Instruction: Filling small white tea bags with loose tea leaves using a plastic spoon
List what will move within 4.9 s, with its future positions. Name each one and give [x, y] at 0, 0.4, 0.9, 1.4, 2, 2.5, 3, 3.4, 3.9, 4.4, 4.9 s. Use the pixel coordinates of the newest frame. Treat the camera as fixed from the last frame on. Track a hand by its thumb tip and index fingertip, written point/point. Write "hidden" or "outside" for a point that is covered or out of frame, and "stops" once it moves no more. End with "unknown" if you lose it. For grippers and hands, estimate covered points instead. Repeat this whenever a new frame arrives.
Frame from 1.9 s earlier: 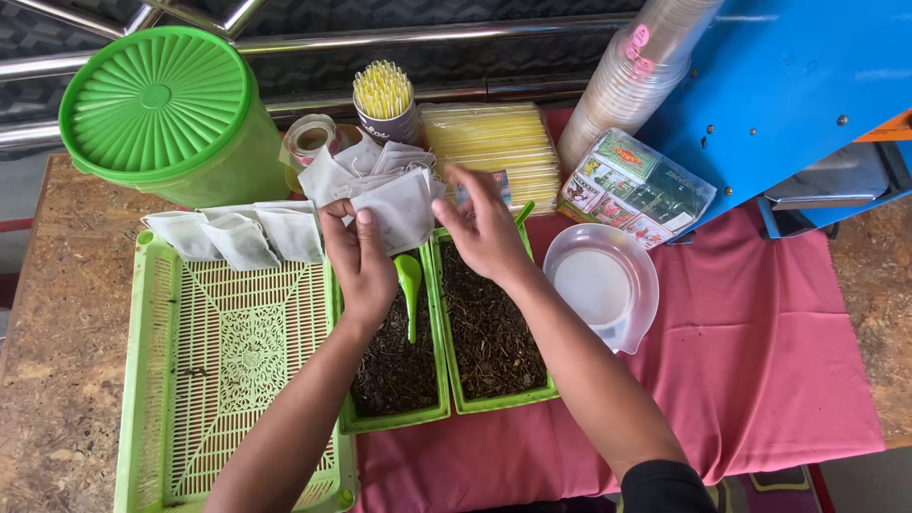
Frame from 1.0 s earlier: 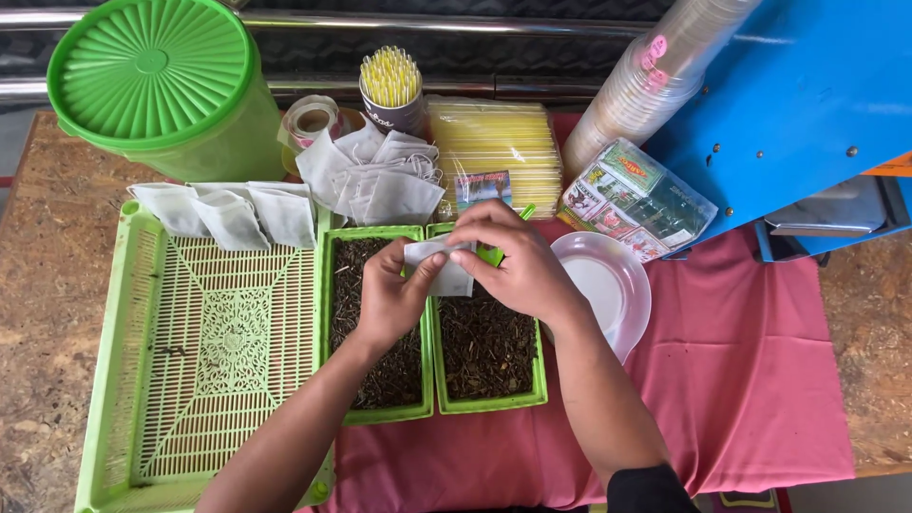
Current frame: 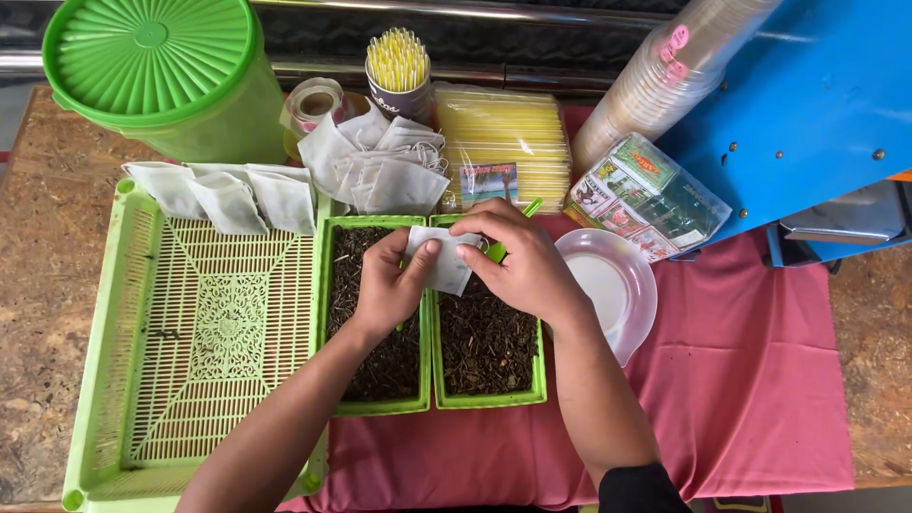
small white tea bag: [446, 259] [451, 257] [439, 252] [441, 258] [434, 269] [441, 268] [423, 256] [415, 265] [414, 268] [417, 269] [426, 276]
left hand: [433, 243]/[433, 255] [448, 249]/[434, 226] [426, 239]/[433, 251] [425, 246]/[425, 248] [429, 251]/[427, 252] [418, 245]/[428, 254] [443, 280]/[423, 231] [434, 285]/[421, 240] [426, 285]/[423, 232] [430, 282]/[424, 254] [440, 274]/[429, 264]
right hand: [462, 249]/[451, 229] [466, 247]/[452, 225] [451, 249]/[439, 226] [451, 250]/[444, 236] [444, 279]/[444, 271] [445, 265]/[445, 267] [441, 272]/[425, 258] [445, 286]/[417, 278] [439, 310]/[406, 265] [433, 292]/[417, 277] [448, 260]/[436, 251]

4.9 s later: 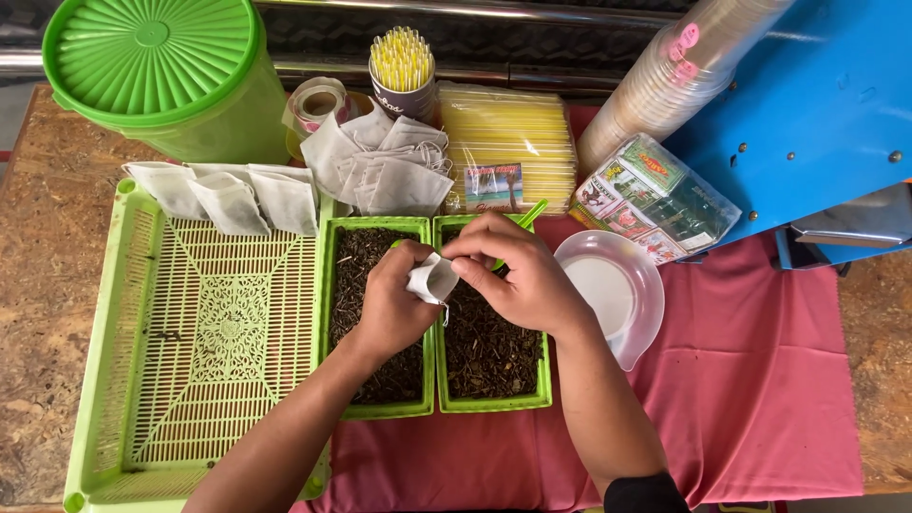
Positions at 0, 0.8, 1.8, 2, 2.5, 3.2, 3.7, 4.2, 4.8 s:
small white tea bag: [432, 278] [439, 274] [415, 255] stops
green plastic spoon: [519, 225] [509, 237] [488, 273] [474, 296] [475, 265] [467, 265] [470, 241] [471, 252] [478, 249]
left hand: [445, 276]/[434, 265] [442, 281]/[440, 264] [430, 257]/[422, 253] stops
right hand: [454, 262]/[442, 253] [522, 229]/[531, 196] [490, 261]/[486, 257] [476, 281]/[471, 284] [475, 249]/[475, 253] [468, 252]/[467, 259] [473, 238]/[468, 233] [477, 245]/[474, 243] [478, 244]/[477, 241]

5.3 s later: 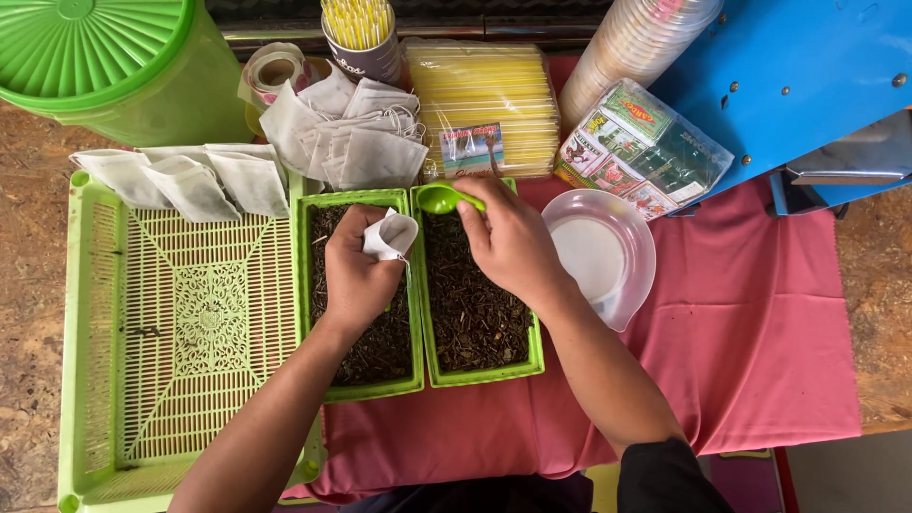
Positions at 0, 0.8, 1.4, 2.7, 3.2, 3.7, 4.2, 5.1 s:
green plastic spoon: [452, 198] [439, 217] [459, 209] [457, 221] [447, 232] [480, 208] [474, 229] [479, 238]
right hand: [464, 201]/[451, 184] [454, 230]/[427, 216] [469, 222]/[448, 204] [449, 239]/[431, 217] [454, 237]/[448, 227] [481, 208]/[470, 196] [484, 228]/[481, 215] [485, 242]/[491, 236]

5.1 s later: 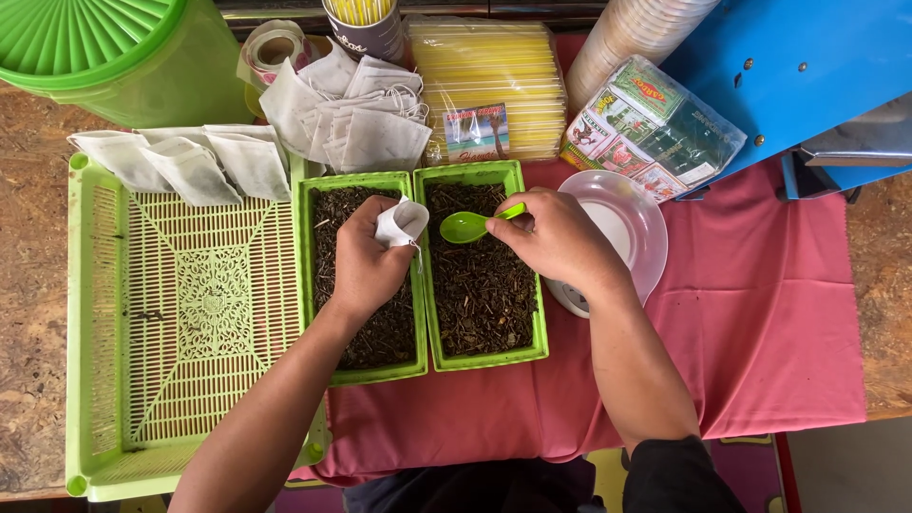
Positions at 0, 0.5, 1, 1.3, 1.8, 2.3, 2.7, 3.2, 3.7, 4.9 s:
green plastic spoon: [483, 222] [483, 215] [485, 212] [478, 214] [453, 201] [480, 194] [473, 204] [472, 199] [477, 195] [487, 192]
left hand: [415, 223]/[408, 220] [413, 223]/[408, 220] [413, 224]/[406, 220] [414, 221]/[409, 220] [409, 216]/[406, 219] [408, 223]/[407, 218] [408, 226]/[409, 219] [405, 233]/[408, 218] [410, 239]/[410, 221] [413, 245]/[413, 226]
right hand: [490, 226]/[496, 220] [496, 212]/[494, 202] [498, 209]/[495, 197] [484, 206]/[475, 193] [464, 210]/[447, 191] [489, 206]/[477, 184] [475, 207]/[472, 201] [473, 199]/[468, 199] [476, 188]/[477, 195] [492, 184]/[485, 192]

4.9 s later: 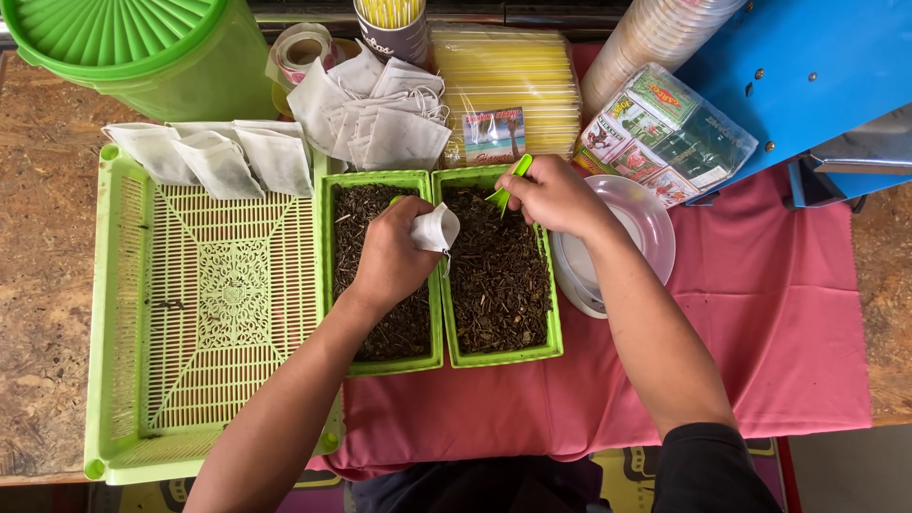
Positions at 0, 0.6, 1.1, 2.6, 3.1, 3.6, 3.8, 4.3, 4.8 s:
small white tea bag: [435, 229] [422, 218] [409, 207] [431, 219] [427, 219] [433, 222] [434, 224] [436, 228] [447, 230]
green plastic spoon: [504, 191] [521, 183] [526, 181] [528, 182] [532, 175] [530, 179] [514, 183] [492, 197] [486, 192]
left hand: [432, 240]/[433, 221] [426, 222]/[427, 212] [433, 205]/[416, 197] [456, 234]/[435, 201] [450, 232]/[425, 211] [446, 234]/[427, 209] [443, 237]/[428, 210] [446, 243]/[429, 199] [477, 252]/[438, 184]
right hand: [510, 183]/[503, 191] [532, 162]/[523, 166] [542, 156]/[531, 162] [544, 162]/[530, 165] [549, 158]/[535, 157] [548, 158]/[533, 160] [535, 163]/[517, 165] [506, 180]/[492, 183] [500, 177]/[485, 181]

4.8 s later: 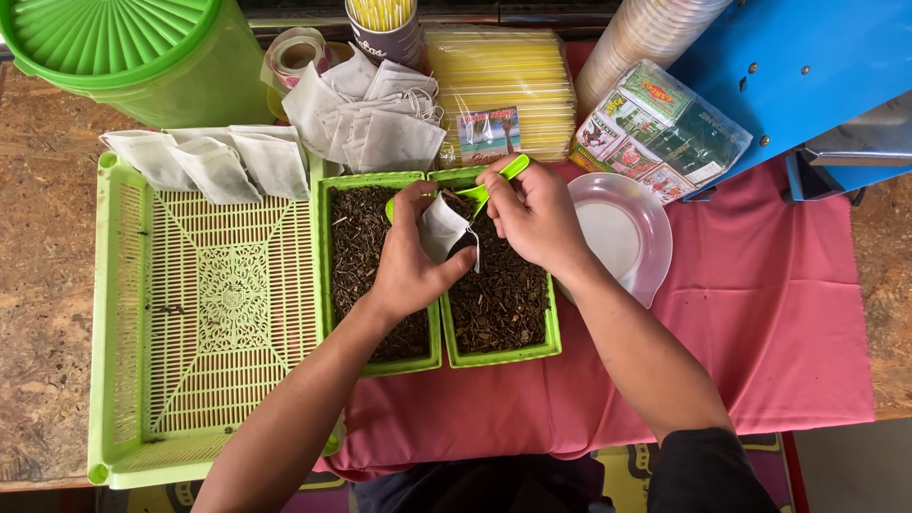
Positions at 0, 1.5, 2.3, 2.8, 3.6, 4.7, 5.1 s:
green plastic spoon: [480, 192] [469, 203] [464, 204] [466, 205] [471, 214] [449, 228] [453, 222]
left hand: [473, 252]/[432, 186] [460, 255]/[454, 220] [440, 243]/[429, 184] [445, 244]/[429, 177] [442, 242]/[427, 176] [448, 245]/[434, 185] [455, 252]/[415, 179]
right hand: [494, 178]/[479, 182] [479, 190]/[468, 191] [473, 190]/[462, 196] [478, 191]/[466, 197] [482, 200]/[468, 204] [455, 226]/[436, 220] [456, 215]/[442, 211]

